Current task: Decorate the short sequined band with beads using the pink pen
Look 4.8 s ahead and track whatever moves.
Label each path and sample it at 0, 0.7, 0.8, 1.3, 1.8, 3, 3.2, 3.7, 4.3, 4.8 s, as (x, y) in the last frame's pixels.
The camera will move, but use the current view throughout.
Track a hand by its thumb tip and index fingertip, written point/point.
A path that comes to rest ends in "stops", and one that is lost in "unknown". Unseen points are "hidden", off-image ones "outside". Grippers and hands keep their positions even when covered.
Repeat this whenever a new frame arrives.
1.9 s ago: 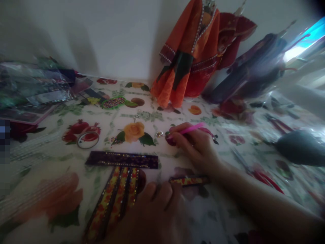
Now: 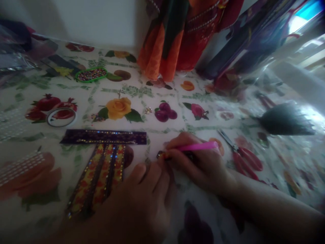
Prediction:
pink pen: (193, 147) (194, 148) (193, 148) (190, 148) (200, 148) (194, 150) (211, 134) (168, 100) (166, 102) (205, 105)
short yellow-patterned sequined band: (168, 156) (167, 156) (166, 156) (166, 155) (168, 155) (169, 155) (174, 152) stops
left hand: (167, 191)/(173, 171) (165, 189)/(173, 171) (164, 188)/(172, 171) (165, 190)/(172, 171) (165, 188)/(174, 167) (167, 191)/(173, 168) (168, 190)/(173, 167) (173, 186)/(173, 166) (172, 184)/(172, 165) (167, 190)/(171, 168)
right hand: (171, 154)/(168, 152) (172, 154)/(168, 151) (171, 154)/(167, 151) (169, 154)/(165, 151) (176, 151)/(173, 153) (176, 150)/(171, 150) (187, 139)/(183, 141) (155, 107)/(156, 111) (153, 110)/(155, 114) (177, 115)/(173, 117)

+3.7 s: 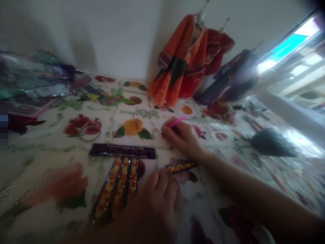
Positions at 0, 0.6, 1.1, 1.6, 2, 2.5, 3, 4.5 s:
pink pen: (174, 123) (172, 125) (203, 132) (206, 163) (205, 163) (203, 160) (207, 148) (171, 123)
left hand: (179, 199)/(179, 180) (178, 197)/(178, 179) (175, 202)/(177, 182) (170, 201)/(178, 180) (170, 197)/(176, 176) (174, 205)/(177, 182) (177, 204)/(178, 183) (178, 203)/(177, 182)
right hand: (163, 128)/(164, 131) (162, 130)/(163, 133) (183, 137)/(180, 138) (186, 164)/(184, 162) (186, 165)/(184, 161) (186, 162)/(183, 160) (187, 149)/(184, 151) (161, 129)/(163, 133)

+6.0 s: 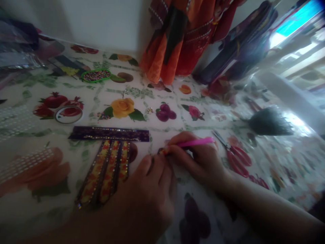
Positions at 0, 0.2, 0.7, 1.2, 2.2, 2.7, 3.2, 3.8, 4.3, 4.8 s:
pink pen: (190, 143) (190, 143) (192, 142) (214, 128) (166, 100) (165, 101) (173, 98) (198, 140) (193, 143) (191, 144)
short yellow-patterned sequined band: (164, 150) (164, 151) (165, 151) (174, 148) (174, 148) (174, 148) (175, 148) (168, 150) (166, 150) (165, 150)
right hand: (172, 148)/(170, 148) (171, 148)/(170, 148) (174, 145)/(173, 147) (184, 133)/(182, 135) (155, 106)/(156, 111) (154, 108)/(156, 112) (159, 105)/(159, 110) (179, 144)/(177, 147) (174, 147)/(172, 148) (173, 149)/(170, 147)

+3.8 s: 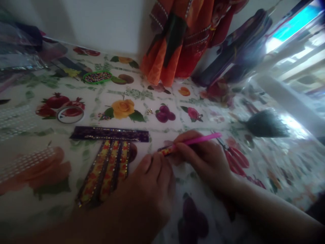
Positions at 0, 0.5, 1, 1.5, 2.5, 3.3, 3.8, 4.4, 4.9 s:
pink pen: (196, 140) (191, 143) (189, 145) (202, 133) (164, 102) (166, 101) (167, 102) (167, 102) (159, 101)
right hand: (177, 145)/(176, 147) (173, 147)/(171, 148) (171, 149)/(169, 148) (182, 138)/(181, 141) (154, 107)/(155, 112) (155, 107)/(156, 111) (155, 107)/(156, 111) (155, 107)/(157, 111) (146, 108)/(148, 113)

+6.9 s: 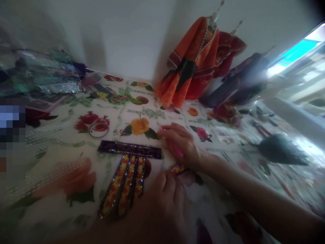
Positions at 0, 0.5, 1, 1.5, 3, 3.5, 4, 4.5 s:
pink pen: (173, 146) (174, 146) (185, 135) (190, 136) (192, 120) (181, 118) (184, 115) (178, 119)
short yellow-patterned sequined band: (177, 169) (179, 169) (183, 168) stops
left hand: (186, 201)/(185, 185) (186, 202)/(184, 184) (184, 200)/(185, 183) (184, 202)/(185, 185) (182, 196)/(185, 183) (182, 191)/(186, 185) (186, 191)/(195, 181) (172, 155)/(176, 135)
right hand: (167, 142)/(157, 136) (168, 141)/(158, 134) (174, 132)/(170, 127) (177, 131)/(167, 129) (184, 117)/(180, 118) (181, 117)/(181, 113) (182, 121)/(181, 112) (182, 118)/(182, 114)

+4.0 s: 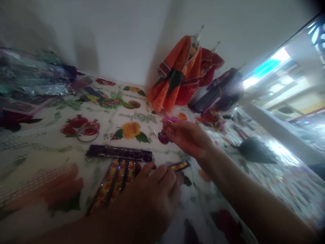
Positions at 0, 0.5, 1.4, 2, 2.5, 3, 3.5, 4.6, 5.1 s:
pink pen: (173, 120) (167, 124) (166, 125) (166, 125) (187, 137) (193, 128) (188, 123) (176, 125) (181, 126)
left hand: (174, 192)/(182, 182) (161, 158)/(165, 139) (160, 156)/(164, 135) (162, 156)/(163, 135) (177, 203)/(187, 197) (174, 201)/(176, 205) (170, 202)/(176, 204) (171, 199)/(175, 200) (170, 204)/(177, 201)
right hand: (170, 125)/(170, 117) (170, 122)/(171, 119) (169, 123)/(169, 120) (169, 123)/(169, 120) (173, 139)/(170, 141) (180, 128)/(178, 127) (178, 122)/(176, 121) (169, 123)/(165, 122) (169, 126)/(165, 128)

